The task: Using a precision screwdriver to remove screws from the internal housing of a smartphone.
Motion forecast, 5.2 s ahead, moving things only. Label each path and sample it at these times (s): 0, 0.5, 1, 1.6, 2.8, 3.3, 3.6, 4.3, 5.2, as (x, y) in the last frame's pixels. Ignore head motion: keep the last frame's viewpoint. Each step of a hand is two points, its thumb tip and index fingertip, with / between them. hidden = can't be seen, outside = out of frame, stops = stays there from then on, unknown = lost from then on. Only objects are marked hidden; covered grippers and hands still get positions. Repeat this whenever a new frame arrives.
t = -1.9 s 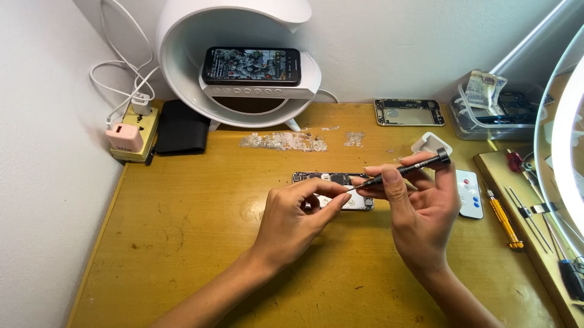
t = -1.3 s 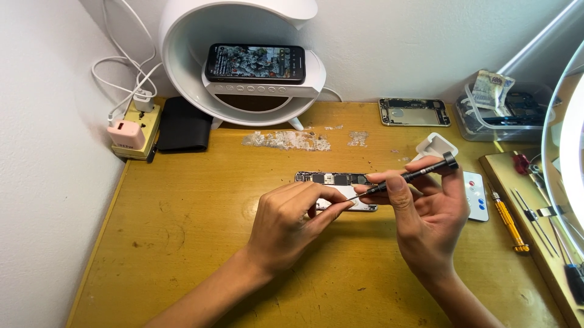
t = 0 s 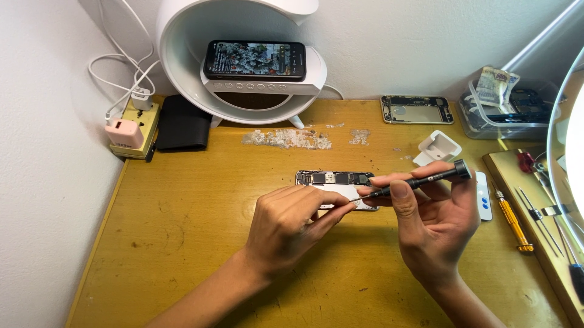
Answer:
black precision screwdriver: (412, 184) (420, 170) (427, 175) (423, 175) (400, 182) (404, 180) (406, 177) (420, 189) (411, 204)
left hand: (353, 206)/(342, 205) (343, 208)/(339, 202) (363, 233)/(356, 223) (357, 228)/(349, 231) (358, 229)/(349, 229) (360, 232)/(355, 220) (359, 234)/(356, 216) (363, 232)/(357, 222) (364, 228)/(356, 220)
right hand: (396, 182)/(417, 178) (411, 162)/(426, 162) (419, 172)/(429, 167) (415, 172)/(427, 167) (388, 183)/(406, 154) (385, 182)/(411, 158) (394, 182)/(415, 151) (402, 188)/(447, 158) (390, 204)/(438, 169)

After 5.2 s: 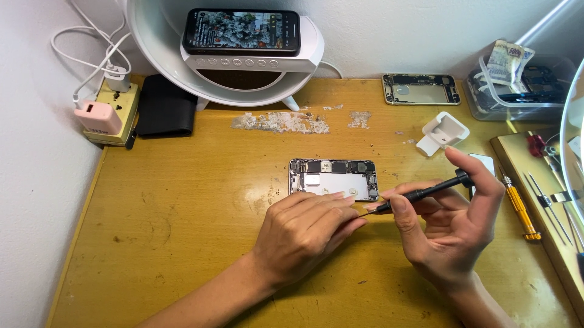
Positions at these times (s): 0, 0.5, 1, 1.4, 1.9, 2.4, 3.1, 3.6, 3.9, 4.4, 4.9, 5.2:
black precision screwdriver: (418, 195) (417, 198) (418, 197) (418, 198) (418, 198) (419, 198) (423, 198) (423, 198) (422, 197) (422, 197) (416, 184) (416, 173)
left hand: (366, 222)/(356, 213) (365, 222)/(353, 215) (370, 228)/(353, 213) (364, 223)/(354, 216) (363, 222)/(353, 216) (365, 221)/(354, 214) (363, 218)/(355, 216) (364, 219)/(355, 216) (365, 223)/(354, 214) (360, 218)/(354, 217) (360, 219)/(352, 203) (357, 218)/(353, 201)
right hand: (394, 194)/(450, 156) (396, 198)/(451, 162) (397, 197)/(451, 161) (396, 197)/(450, 161) (395, 198)/(449, 163) (398, 197)/(451, 165) (403, 195)/(459, 165) (402, 195)/(458, 163) (402, 195)/(456, 162) (400, 195)/(454, 163) (395, 185)/(443, 160) (397, 174)/(440, 147)

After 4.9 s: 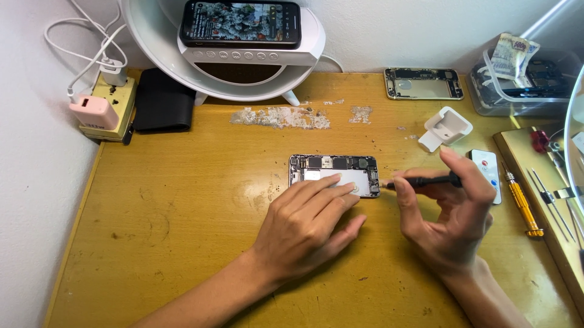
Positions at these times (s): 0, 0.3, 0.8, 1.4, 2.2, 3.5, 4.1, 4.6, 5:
black precision screwdriver: (420, 181) (420, 170) (418, 170) (416, 171) (405, 167) (421, 151) (408, 168) (407, 169) (414, 165)
left hand: (362, 216)/(354, 200) (358, 215)/(354, 198) (354, 215)/(353, 199) (352, 214)/(352, 198) (349, 213)/(352, 195) (347, 200)/(345, 176) (352, 201)/(348, 194) (353, 202)/(347, 195) (355, 208)/(349, 191)
right hand: (397, 182)/(448, 157) (400, 171)/(445, 143) (396, 171)/(439, 144) (395, 173)/(436, 145) (385, 171)/(413, 141) (399, 143)/(447, 110) (387, 164)/(434, 128) (386, 166)/(434, 129) (392, 164)/(439, 135)

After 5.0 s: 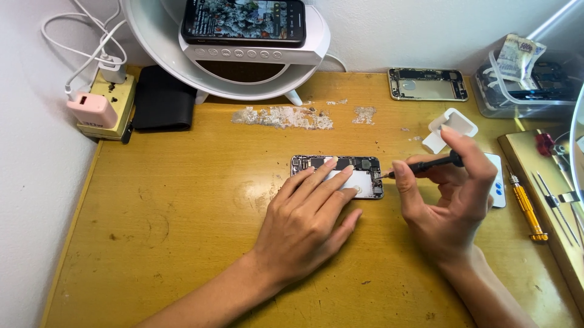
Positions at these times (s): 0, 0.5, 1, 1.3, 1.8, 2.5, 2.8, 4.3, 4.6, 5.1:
black precision screwdriver: (421, 167) (417, 158) (416, 158) (410, 159) (412, 156) (405, 158) (426, 142) (421, 146) stops
right hand: (398, 166)/(447, 137) (396, 157)/(440, 128) (394, 156)/(438, 127) (388, 158)/(420, 131) (387, 156)/(427, 122) (393, 159)/(416, 126) (407, 138)/(455, 110) (395, 146)/(452, 109) (391, 145)/(446, 107) (391, 143)/(448, 106)

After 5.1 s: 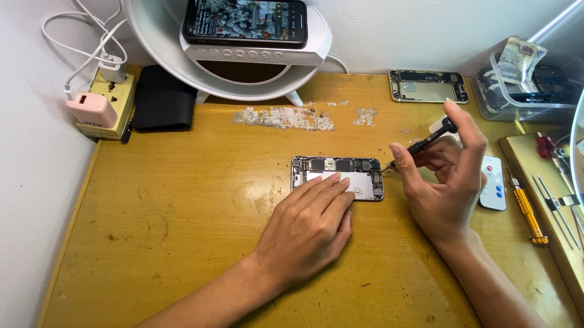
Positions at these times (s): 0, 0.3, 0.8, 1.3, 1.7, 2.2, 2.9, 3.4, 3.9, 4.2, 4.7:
black precision screwdriver: (420, 146) (419, 147) (418, 150) (402, 175) (401, 176) (399, 177) (413, 152) (413, 151) (399, 160) (403, 157) (425, 136)
right hand: (392, 145)/(450, 108) (392, 144)/(448, 109) (390, 148)/(448, 112) (372, 176)/(434, 137) (370, 178)/(435, 137) (368, 181)/(432, 140) (390, 150)/(439, 120) (388, 151)/(439, 118) (380, 160)/(415, 137) (380, 159)/(421, 129) (403, 131)/(451, 107)

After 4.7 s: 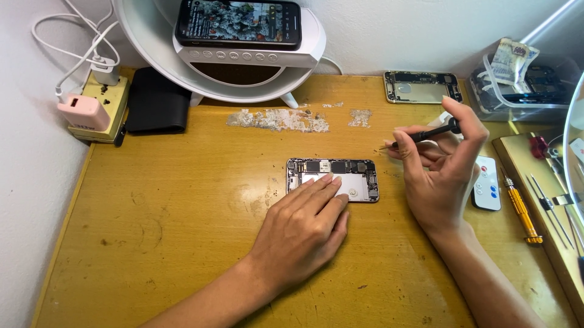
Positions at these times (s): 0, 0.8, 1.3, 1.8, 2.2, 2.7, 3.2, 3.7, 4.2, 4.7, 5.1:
black precision screwdriver: (419, 137) (429, 137) (410, 173) (401, 180) (405, 178) (418, 156) (417, 155) (414, 155) (412, 156) (412, 157) (400, 163)
left hand: (347, 215)/(346, 198) (346, 216)/(346, 197) (355, 215)/(344, 195) (349, 210)/(340, 207) (351, 212)/(338, 211) (352, 216)/(339, 217) stops
right hand: (397, 132)/(445, 108) (406, 129)/(461, 104) (386, 169)/(452, 132) (371, 180)/(432, 143) (378, 176)/(440, 141) (394, 150)/(443, 120) (393, 150)/(441, 118) (390, 152)/(439, 119) (388, 152)/(433, 120) (388, 152)/(432, 122) (388, 164)/(413, 132)

